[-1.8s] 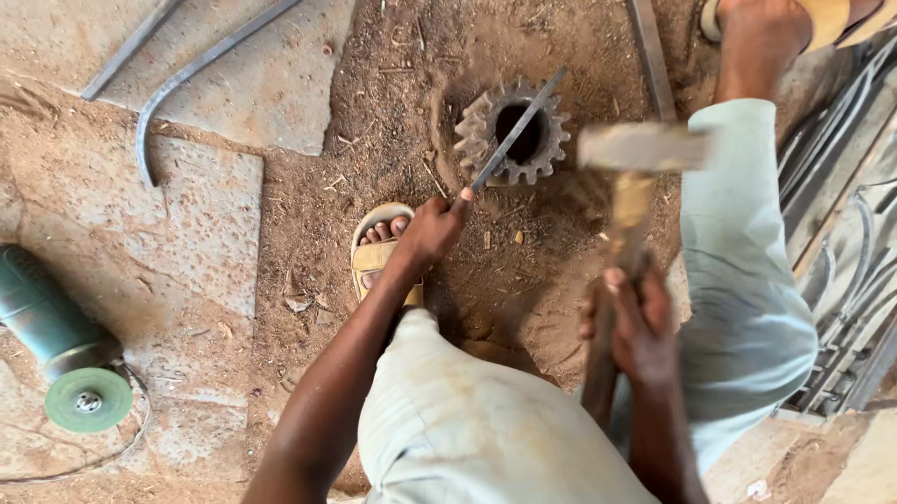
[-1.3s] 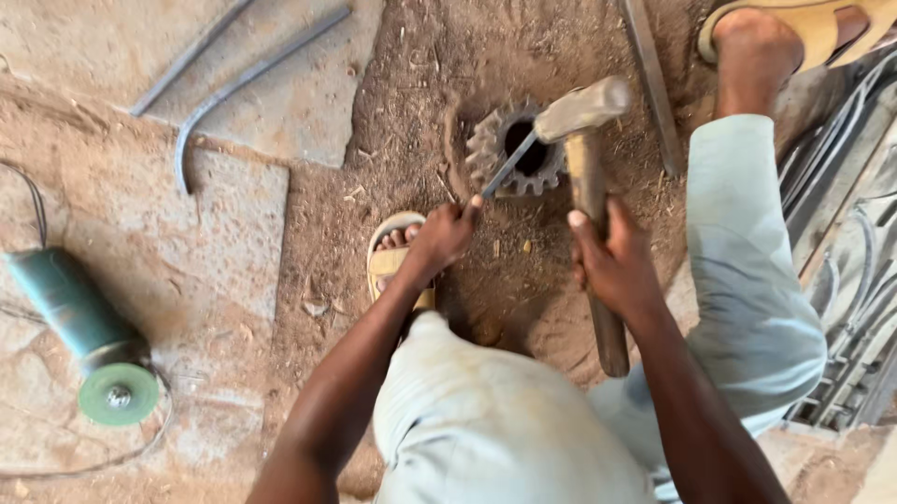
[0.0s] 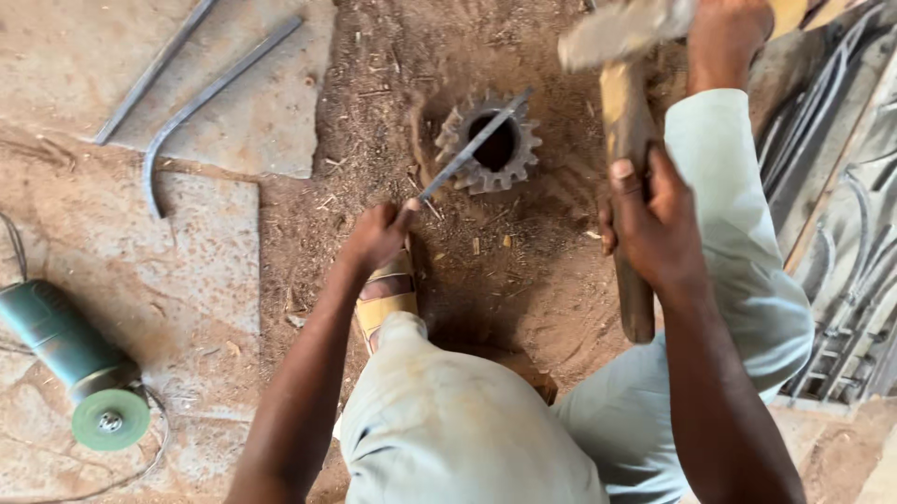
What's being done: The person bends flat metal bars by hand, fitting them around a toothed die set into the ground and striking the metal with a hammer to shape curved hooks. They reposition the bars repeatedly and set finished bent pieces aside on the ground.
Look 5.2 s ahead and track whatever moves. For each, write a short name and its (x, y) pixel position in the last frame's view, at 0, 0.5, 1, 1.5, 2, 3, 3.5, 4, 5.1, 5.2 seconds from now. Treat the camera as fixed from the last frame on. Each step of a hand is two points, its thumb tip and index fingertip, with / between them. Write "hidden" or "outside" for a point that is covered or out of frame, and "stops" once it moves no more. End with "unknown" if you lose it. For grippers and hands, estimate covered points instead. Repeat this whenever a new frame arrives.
wooden-handled hammer: (628, 133) (590, 181) (642, 196) (582, 165) (547, 184) (548, 173) (566, 207) (561, 204) (618, 135) (635, 122)
curved flat metal bar: (467, 153) (468, 148) (475, 146) (480, 142) (475, 172) (470, 178) (485, 146) (494, 147) (485, 134) (489, 122)
left hand: (414, 203)/(401, 224) (409, 197)/(393, 220) (414, 207)/(398, 223) (407, 219)/(400, 225) (406, 245)/(398, 238) (398, 244)/(384, 240) (471, 177)/(490, 193) (486, 151)/(501, 174) (447, 197)/(445, 215) (446, 197)/(443, 209)
right hand: (616, 168)/(617, 174) (577, 195)/(574, 198) (627, 244)/(625, 231) (577, 198)/(582, 193) (540, 198)/(556, 180) (543, 178)/(547, 182) (571, 220)/(567, 222) (557, 222)/(553, 231) (606, 182)/(603, 168) (600, 198)/(623, 166)

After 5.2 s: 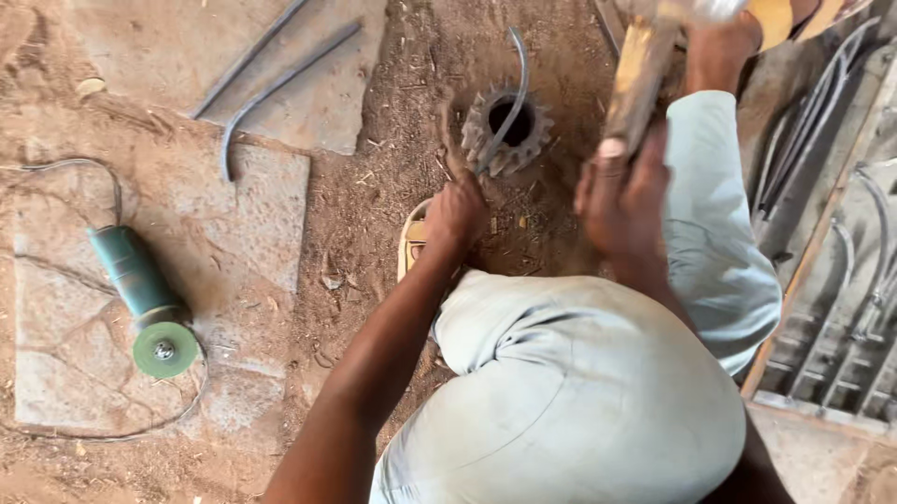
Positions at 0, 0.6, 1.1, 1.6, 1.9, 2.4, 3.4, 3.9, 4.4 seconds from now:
wooden-handled hammer: (631, 91) (573, 206) (570, 206) (574, 206) (579, 207) (577, 208) (582, 211) (815, 148) (610, 112)
curved flat metal bar: (512, 116) (518, 139) (532, 137) (475, 84) (462, 87) (463, 74) (536, 121) (524, 113) (517, 121)
left hand: (471, 182)/(468, 195) (505, 159)/(518, 183) (524, 122)/(540, 150) (485, 141)/(484, 149) (456, 126)/(457, 147) (463, 95)/(487, 97) (492, 197)/(495, 212) (479, 187)/(466, 198) (479, 191)/(470, 203)
right hand: (601, 157)/(624, 135) (572, 205)/(580, 210) (562, 219)/(565, 232) (564, 223)/(565, 236) (568, 221)/(569, 236) (568, 222)/(568, 236) (572, 228)/(567, 235) (705, 191)/(707, 169) (614, 164)/(610, 152)

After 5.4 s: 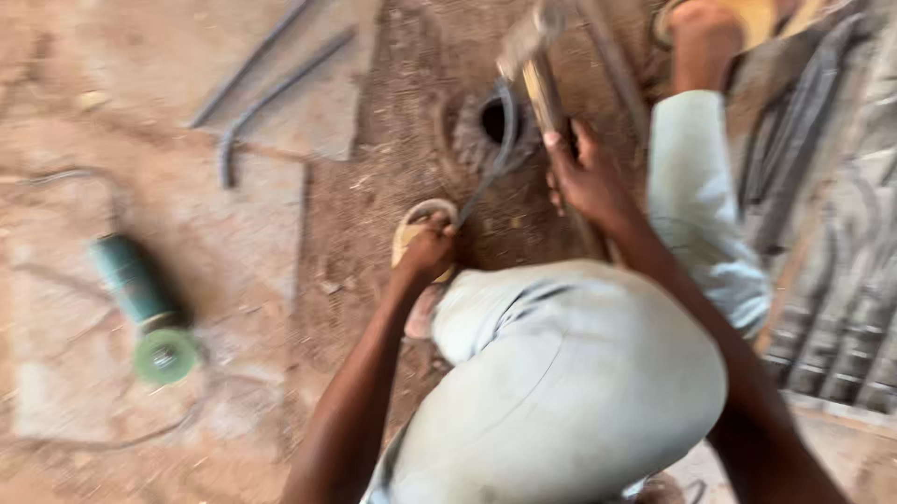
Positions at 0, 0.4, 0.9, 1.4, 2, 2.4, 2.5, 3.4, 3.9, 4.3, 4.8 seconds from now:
wooden-handled hammer: (549, 115) (540, 127) (541, 125) (567, 197) (560, 199) (562, 187) (572, 169) (589, 60) (580, 95) (551, 127) (529, 137)
curved flat metal bar: (496, 165) (493, 168) (492, 173) (516, 124) (494, 151) (479, 130) (480, 141) (459, 152) (452, 150) (455, 150) (485, 144)
left hand: (450, 227)/(441, 227) (448, 229)/(443, 251) (448, 230)/(449, 254) (506, 130)/(521, 156) (485, 167)/(507, 183) (458, 190)/(461, 215) (453, 197)/(457, 227) (426, 215)/(426, 238) (416, 220)/(408, 236) (425, 210)/(422, 232) (462, 180)/(460, 214)
right hand: (555, 140)/(565, 131) (536, 136)/(551, 130) (541, 151)/(546, 150) (569, 196)/(567, 201) (562, 204)/(560, 214) (553, 206)/(552, 215) (560, 198)/(561, 204) (579, 110)/(582, 100) (579, 125)/(596, 118) (543, 147)/(557, 144) (532, 158)/(545, 156)

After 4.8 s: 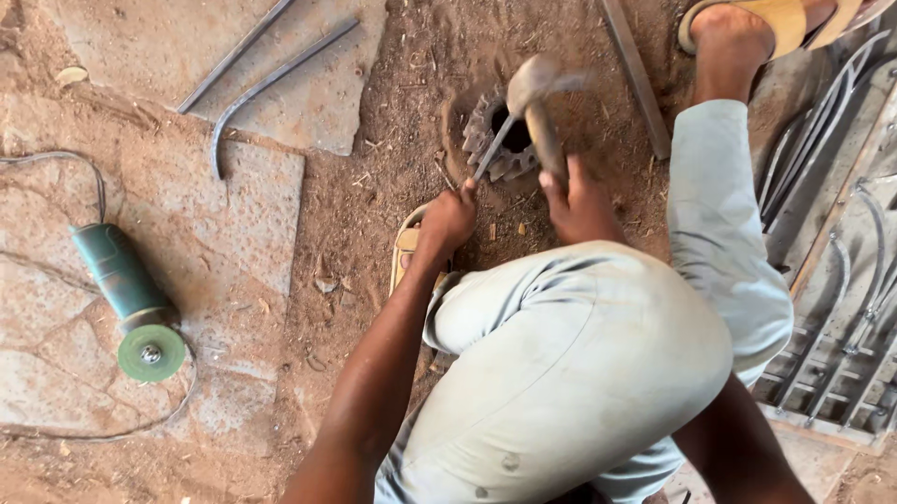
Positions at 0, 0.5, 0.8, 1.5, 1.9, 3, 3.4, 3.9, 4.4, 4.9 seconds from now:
wooden-handled hammer: (547, 144) (571, 204) (576, 205) (571, 202) (572, 199) (577, 201) (719, 119) (604, 117) (544, 131) (584, 207)
curved flat metal bar: (496, 143) (505, 142) (523, 111) (417, 114) (381, 81) (515, 133) (510, 130) (499, 126) (490, 135) (520, 161)
left hand: (469, 180)/(465, 214) (488, 175)/(503, 197) (514, 136)/(536, 159) (436, 122)/(434, 152) (367, 78)/(396, 103) (488, 180)/(486, 201) (477, 181)/(478, 202) (478, 168)/(471, 188) (466, 183)/(462, 203) (516, 178)/(520, 187)
right hand: (549, 167)/(561, 164) outside outside outside outside outside (705, 142)/(682, 118) (609, 160)/(612, 159) (663, 25)/(682, 34) outside

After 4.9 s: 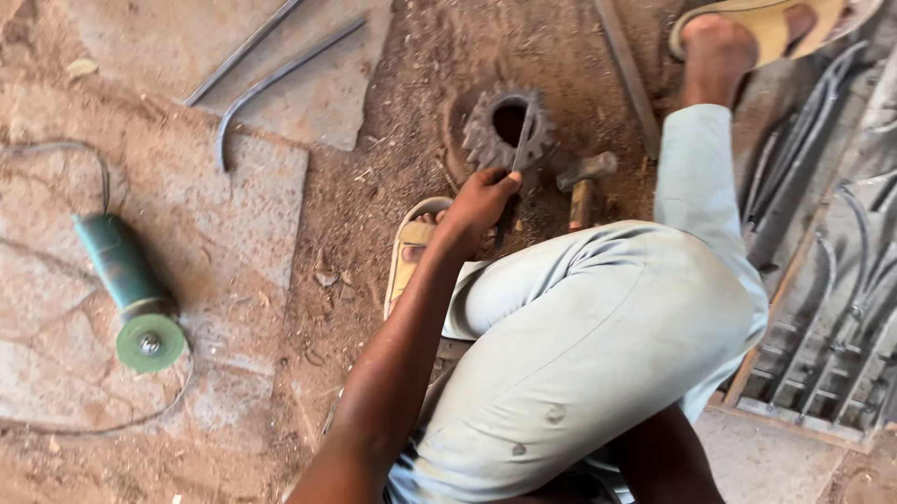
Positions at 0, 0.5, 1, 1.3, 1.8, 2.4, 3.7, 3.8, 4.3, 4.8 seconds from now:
wooden-handled hammer: (580, 206) (570, 202) (593, 180) (634, 146) (593, 120) (574, 201) (567, 204) (569, 203) (561, 240) (561, 240)
curved flat metal bar: (519, 161) (467, 99) (524, 124) (511, 140) (504, 153) (506, 135) (511, 83) (520, 77) (775, 94) (857, 125)
left hand: (514, 177)/(518, 186) (467, 109)/(478, 123) (470, 194)/(471, 186) (461, 219)/(453, 191) (448, 229)/(450, 213) (482, 185)/(495, 193) (504, 82)/(523, 93) (513, 104)/(519, 121) (432, 154)/(449, 148) (336, 244)/(343, 242)
right hand: outside outside (691, 14)/(707, 17) (598, 200)/(624, 175) (579, 165)/(599, 156) outside outside (699, 14)/(725, 2) (745, 106)/(729, 106) (811, 150)/(840, 131)

